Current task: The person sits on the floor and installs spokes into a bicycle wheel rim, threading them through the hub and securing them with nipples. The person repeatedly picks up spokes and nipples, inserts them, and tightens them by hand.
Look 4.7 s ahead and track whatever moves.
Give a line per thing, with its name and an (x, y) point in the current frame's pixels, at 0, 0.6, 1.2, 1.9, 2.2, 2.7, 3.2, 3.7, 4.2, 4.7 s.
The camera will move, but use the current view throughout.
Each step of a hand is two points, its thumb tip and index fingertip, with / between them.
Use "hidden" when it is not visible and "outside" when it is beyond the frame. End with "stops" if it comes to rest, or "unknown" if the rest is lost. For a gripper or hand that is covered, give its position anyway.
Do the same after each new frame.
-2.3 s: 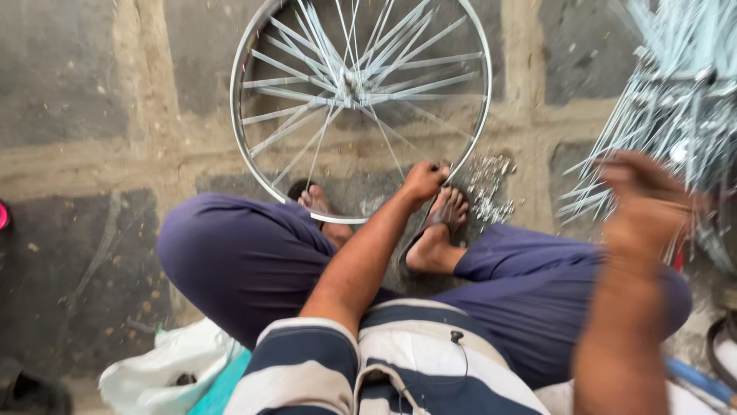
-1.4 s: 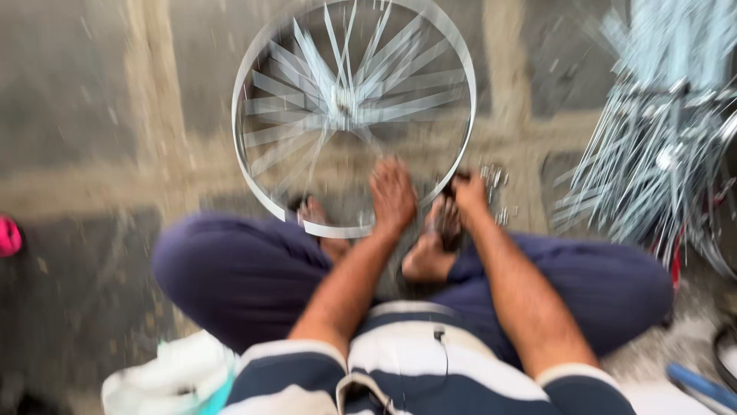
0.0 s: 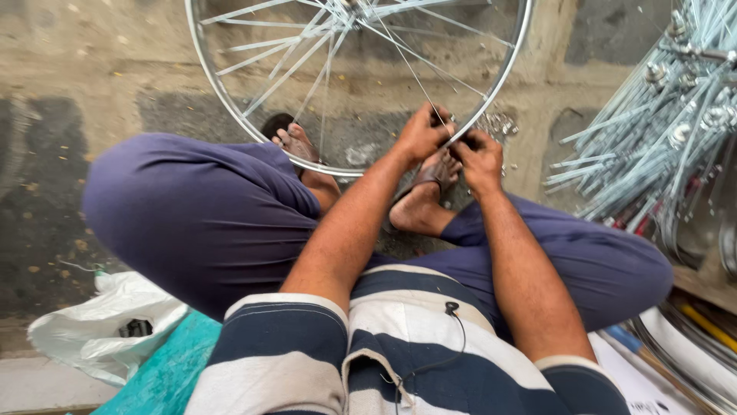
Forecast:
silver bicycle wheel with hub and spokes: (355, 12) (363, 2) outside outside outside outside outside (357, 2) outside outside
small black nipple driver: (470, 142) (471, 141) (471, 144) (469, 143) (471, 142) (471, 144) (468, 140) (446, 144) (417, 167) (438, 146)
left hand: (452, 127)/(445, 117) (455, 139)/(461, 121) (463, 136)/(465, 117) (462, 135)/(465, 121) (462, 133)/(466, 118) (461, 139)/(462, 124) (460, 133)/(463, 119) (327, 55)/(329, 65) (357, 67)/(309, 49) (388, 77)/(392, 82)
right hand: (455, 144)/(457, 138) (461, 138)/(463, 132) (457, 142)/(462, 135) (454, 142)/(459, 135) (453, 141)/(458, 136) (459, 145)/(459, 137) (462, 138)/(458, 131) (435, 132)/(451, 132) (410, 153)/(421, 153) (428, 133)/(447, 125)

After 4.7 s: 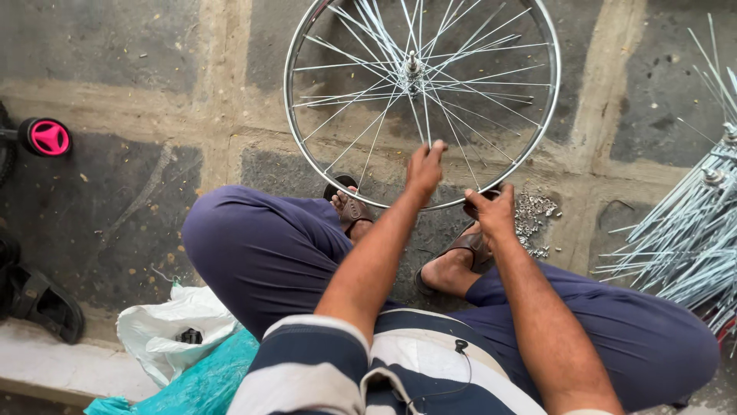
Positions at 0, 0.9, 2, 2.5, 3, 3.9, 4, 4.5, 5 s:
silver bicycle wheel with hub and spokes: (419, 71) (431, 95) (441, 101) (439, 102) (423, 95) (421, 109) (414, 113) (407, 105) (409, 95)
small black nipple driver: (479, 202) (514, 191) (441, 223) hidden hidden hidden hidden hidden hidden
left hand: (438, 141)/(441, 146) (454, 202)/(445, 192) (454, 208)/(453, 214) (450, 206)/(448, 206) (448, 190)/(422, 162) (468, 182)/(470, 175) (475, 183)/(478, 177) (477, 181)/(484, 180) (475, 190)/(480, 184)
right hand: (470, 190)/(489, 184) (491, 190)/(518, 180) (549, 286)/(554, 285) (536, 266)/(536, 260) (540, 210)/(542, 205) (581, 175)/(584, 177) (601, 178)/(604, 178) (486, 184)/(490, 183) (485, 194)/(485, 189)

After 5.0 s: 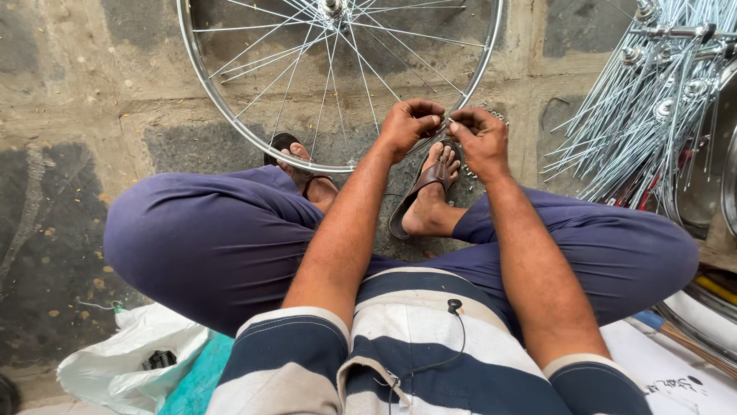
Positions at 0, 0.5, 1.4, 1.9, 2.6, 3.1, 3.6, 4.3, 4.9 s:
silver bicycle wheel with hub and spokes: (337, 16) (339, 32) (338, 29) (341, 16) (354, 18) (340, 15) (336, 9) (333, 2) (342, 5)
left hand: (438, 119)/(441, 111) (428, 115)/(432, 101) (431, 111)/(427, 129) (428, 113)/(423, 130) (444, 132)/(437, 141) (444, 133)/(434, 127) (441, 126)/(428, 131) (439, 122)/(428, 129) (460, 121)/(448, 120)
right hand: (452, 124)/(451, 117) (444, 122)/(447, 117) (442, 139)/(456, 134) (440, 138)/(453, 135) (492, 125)/(499, 119) (461, 126)/(461, 123) (457, 120)/(460, 122) (472, 96)/(478, 97) (480, 136)/(483, 128)

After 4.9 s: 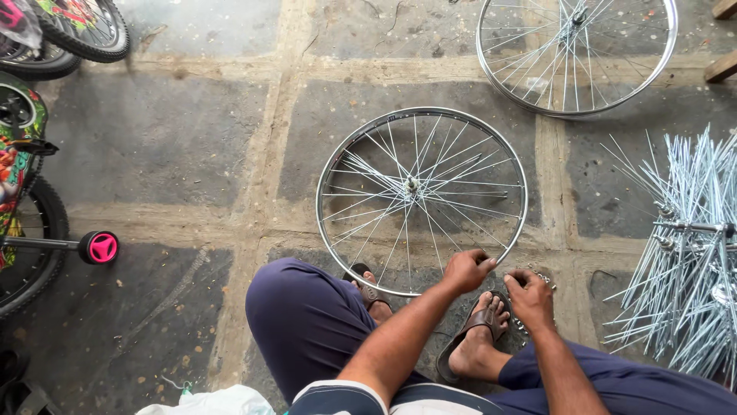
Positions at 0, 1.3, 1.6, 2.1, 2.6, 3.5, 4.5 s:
silver bicycle wheel with hub and spokes: (419, 194) (428, 193) (430, 205) (406, 217) (408, 215) (412, 206) (416, 198)
left hand: (493, 266)/(485, 268) (452, 272)/(437, 256) (457, 288)/(448, 286) (464, 279)/(456, 276) (466, 277)/(459, 275) (470, 289)/(457, 276) (475, 275)/(464, 263)
right hand: (507, 275)/(511, 274) (493, 282)/(494, 276) (487, 300)/(486, 294) (472, 298)/(482, 295) (473, 295)/(483, 294) (469, 300)/(471, 292) (471, 291)/(476, 281)

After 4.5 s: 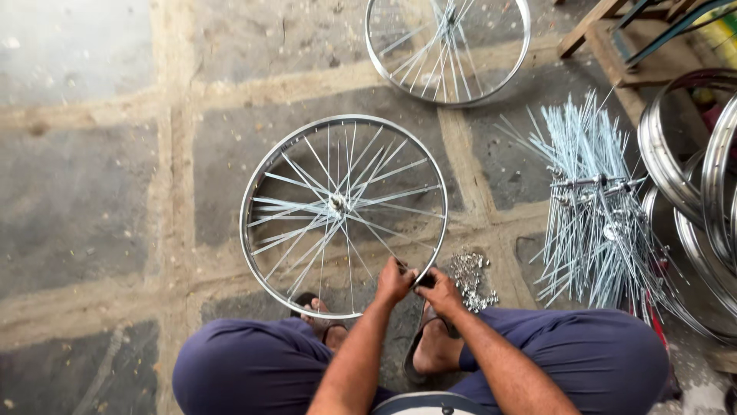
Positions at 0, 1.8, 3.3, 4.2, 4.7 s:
silver bicycle wheel with hub and spokes: (342, 211) (387, 207) (369, 201) (348, 209) (353, 202)
left hand: (417, 272)/(404, 263) (411, 181)/(402, 166) (354, 206)/(357, 204) (331, 207)/(338, 185) (370, 242)/(351, 228)
right hand: (417, 290)/(419, 278) (409, 250)/(396, 227) (431, 217)/(430, 208) (359, 283)/(378, 267) (373, 187)/(361, 186)

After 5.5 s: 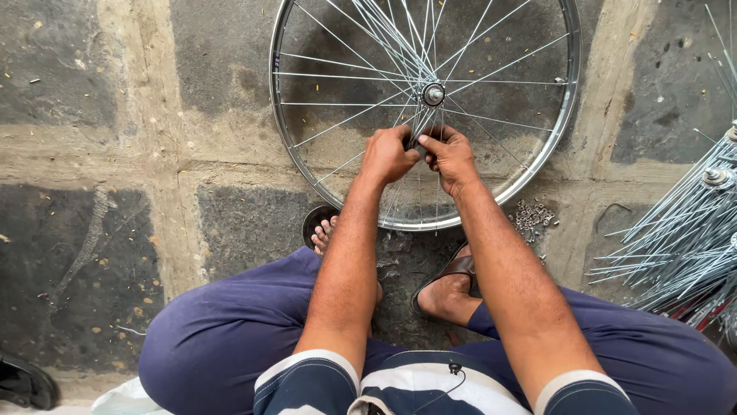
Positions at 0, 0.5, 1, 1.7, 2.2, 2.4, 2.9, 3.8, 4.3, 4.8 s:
silver bicycle wheel with hub and spokes: (428, 92) (429, 96) (426, 97) (424, 96) (423, 96) (419, 95) (420, 96) (401, 111) (393, 130) (394, 130)
left hand: (413, 154)/(411, 141) (420, 162)/(412, 151) (400, 88)/(394, 83) (417, 137)/(401, 117) (421, 133)/(413, 140) (414, 134)/(405, 130) (404, 146)/(397, 139) (419, 158)/(425, 161) (429, 162)/(435, 163) (432, 170)/(417, 166)
right hand: (422, 137)/(425, 132) (419, 144)/(418, 145) (415, 163)/(411, 166) (420, 165)/(417, 167) (411, 167)/(408, 165) (428, 175)/(431, 167) (439, 158)/(447, 145) (446, 216)/(442, 206) (441, 204)/(437, 194) (483, 186)/(483, 187)

